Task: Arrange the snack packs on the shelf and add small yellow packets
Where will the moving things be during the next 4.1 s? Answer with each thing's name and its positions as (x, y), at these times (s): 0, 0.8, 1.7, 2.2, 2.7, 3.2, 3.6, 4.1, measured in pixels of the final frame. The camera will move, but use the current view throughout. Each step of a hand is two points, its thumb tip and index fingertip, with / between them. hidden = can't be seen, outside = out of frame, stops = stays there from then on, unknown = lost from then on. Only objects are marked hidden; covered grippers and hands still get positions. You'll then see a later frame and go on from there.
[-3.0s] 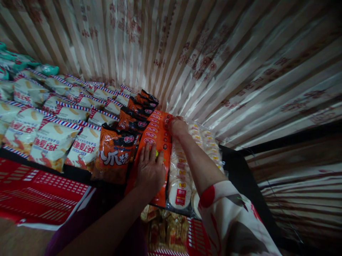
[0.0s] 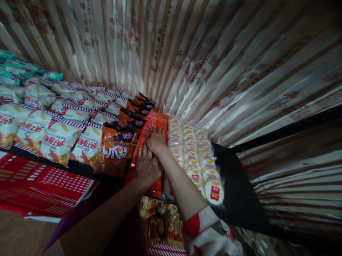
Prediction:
left hand: (160, 160)/(159, 148) (156, 160)/(158, 148) (159, 163)/(163, 149) (156, 170)/(160, 154) (150, 174)/(153, 162) (152, 175)/(155, 163) (153, 173)/(154, 166) (152, 172)/(153, 165)

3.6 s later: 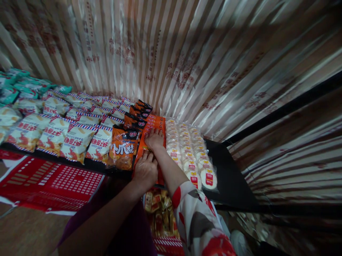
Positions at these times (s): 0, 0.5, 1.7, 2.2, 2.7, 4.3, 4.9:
left hand: (156, 165)/(157, 160) (155, 164)/(156, 160) (150, 154)/(156, 149) (161, 143)/(163, 137) (161, 141)/(162, 135) stops
right hand: (148, 134)/(154, 129) (149, 133)/(153, 127) (164, 162)/(164, 155) (181, 156)/(176, 148) (175, 134)/(170, 131) (155, 124)/(162, 127) (157, 123)/(162, 127)

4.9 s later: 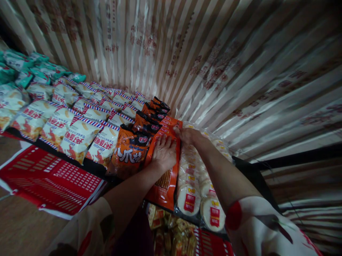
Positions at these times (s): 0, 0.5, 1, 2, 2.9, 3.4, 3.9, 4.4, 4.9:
left hand: (175, 150)/(175, 141) (175, 151)/(175, 141) (175, 151)/(175, 142) (176, 150)/(174, 140) (176, 151)/(173, 141) (177, 149)/(174, 140) (166, 190)/(171, 178) (149, 192)/(158, 180) (149, 197)/(156, 185)
right hand: (172, 127)/(177, 132) (179, 124)/(178, 136) (180, 124)/(179, 136) (180, 126)/(181, 139) (176, 136)/(174, 136) (178, 138)/(173, 139) (176, 136)/(171, 136) (165, 172)/(160, 161) (188, 218)/(180, 200)

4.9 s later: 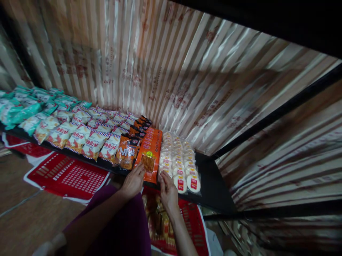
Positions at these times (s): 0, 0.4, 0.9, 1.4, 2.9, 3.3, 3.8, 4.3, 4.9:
left hand: (141, 176)/(145, 170) (144, 174)/(146, 167) (154, 156)/(156, 149) (157, 149)/(156, 144) (157, 148)/(155, 141) (156, 149)/(155, 142) (156, 148)/(153, 141) (157, 152)/(155, 145) (159, 154)/(155, 147)
right hand: (162, 180)/(159, 175) (168, 194)/(164, 186) (172, 169)/(167, 162) (165, 144)/(163, 141) (159, 145)/(157, 143) (161, 142)/(159, 142) (164, 138)/(161, 142) stops

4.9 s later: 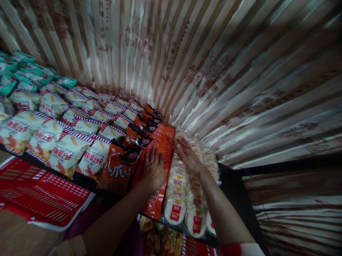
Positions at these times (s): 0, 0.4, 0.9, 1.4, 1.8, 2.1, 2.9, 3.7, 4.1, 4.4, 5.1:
left hand: (167, 168)/(163, 155) (166, 168)/(163, 154) (165, 165)/(162, 151) (165, 164)/(162, 150) (163, 164)/(161, 152) (163, 164)/(160, 153) (164, 173)/(164, 161) (164, 175)/(165, 161) (165, 173)/(164, 160) (172, 177)/(172, 163) (194, 214)/(192, 194)
right hand: (177, 146)/(170, 148) (174, 148)/(167, 148) (170, 151)/(165, 148) (172, 150)/(165, 151) (173, 149)/(166, 150) (174, 149)/(166, 149) (174, 148)/(167, 148) (178, 146)/(169, 148) (187, 145)/(176, 145) (213, 157)/(205, 149) (187, 143)/(184, 138)

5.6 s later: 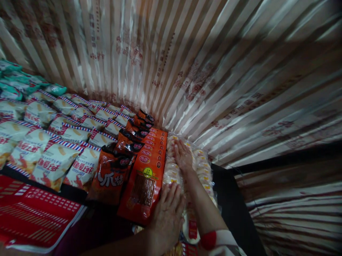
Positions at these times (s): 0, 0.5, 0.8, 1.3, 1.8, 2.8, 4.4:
left hand: (187, 216)/(184, 196) (187, 217)/(183, 197) (187, 218)/(184, 198) (187, 219)/(184, 197) (187, 219)/(183, 197) (191, 230)/(187, 204) (195, 248)/(198, 220)
right hand: (176, 146)/(174, 141) (179, 145)/(176, 141) (201, 152)/(195, 147) (191, 163)/(188, 156) (187, 161)/(186, 156) (185, 163)/(183, 155) (222, 168)/(215, 161)

